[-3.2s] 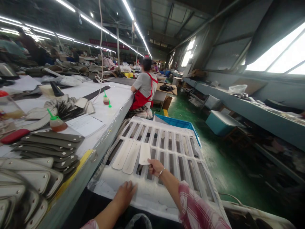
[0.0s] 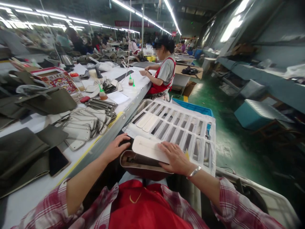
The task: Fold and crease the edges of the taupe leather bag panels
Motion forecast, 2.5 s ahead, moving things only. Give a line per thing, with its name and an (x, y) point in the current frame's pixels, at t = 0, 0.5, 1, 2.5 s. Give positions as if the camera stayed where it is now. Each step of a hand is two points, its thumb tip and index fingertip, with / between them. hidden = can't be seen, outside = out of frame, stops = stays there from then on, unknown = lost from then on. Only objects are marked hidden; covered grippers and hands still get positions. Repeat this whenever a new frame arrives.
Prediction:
taupe leather bag body: (142, 167) (143, 173) (142, 174) (137, 176)
cream oval panel with taupe leather flap: (152, 150) (143, 159) (142, 160) (149, 162)
left hand: (130, 146)/(131, 140) (131, 153)/(128, 145) (132, 153)/(130, 145) (149, 177)/(161, 169)
right hand: (162, 163)/(159, 145) (155, 168)/(147, 155) (152, 171)/(147, 156) (176, 167)/(168, 160)

